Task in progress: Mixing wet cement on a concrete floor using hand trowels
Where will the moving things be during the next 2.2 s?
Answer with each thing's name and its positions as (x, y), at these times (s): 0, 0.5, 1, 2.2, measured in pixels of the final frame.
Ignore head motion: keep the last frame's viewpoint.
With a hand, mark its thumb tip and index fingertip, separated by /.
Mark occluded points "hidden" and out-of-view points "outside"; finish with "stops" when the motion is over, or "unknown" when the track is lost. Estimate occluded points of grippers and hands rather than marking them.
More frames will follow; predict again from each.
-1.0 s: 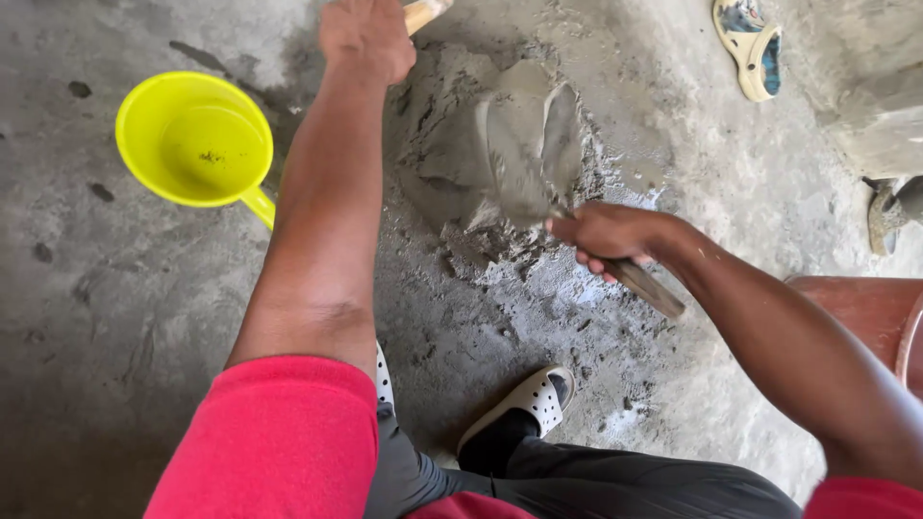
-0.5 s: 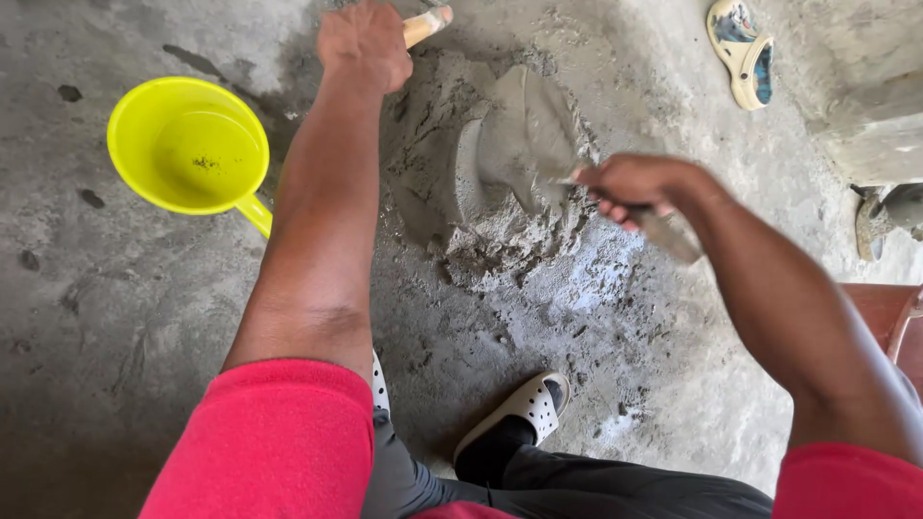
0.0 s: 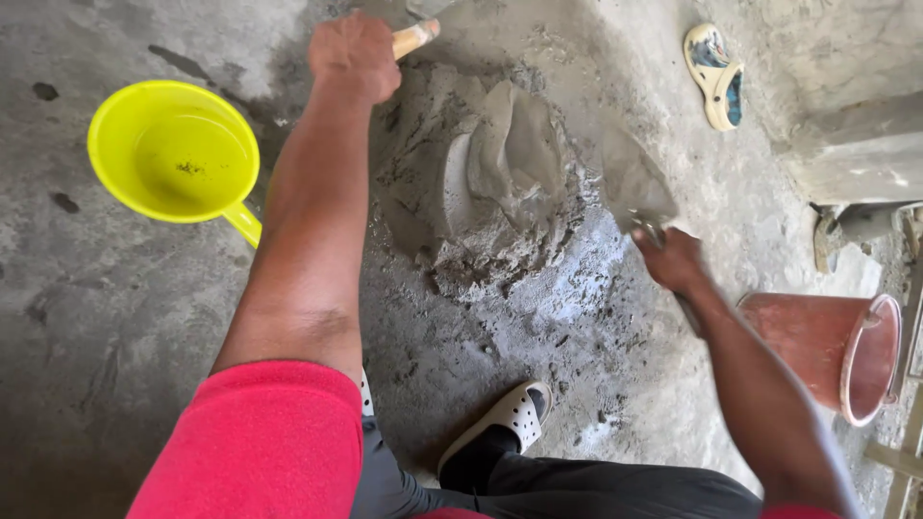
cement-covered trowel with dark handle: (648, 223) (582, 215) (563, 270) (575, 196)
small trowel with light wooden handle: (414, 36) (410, 38) (402, 34) (548, 66)
left hand: (376, 76)/(368, 62) (372, 69)/(365, 59) (358, 66)/(349, 56) (487, 83)/(481, 75)
right hand: (634, 236)/(642, 256) (583, 234)/(600, 248) (564, 270)/(561, 276) (581, 249)/(570, 211)

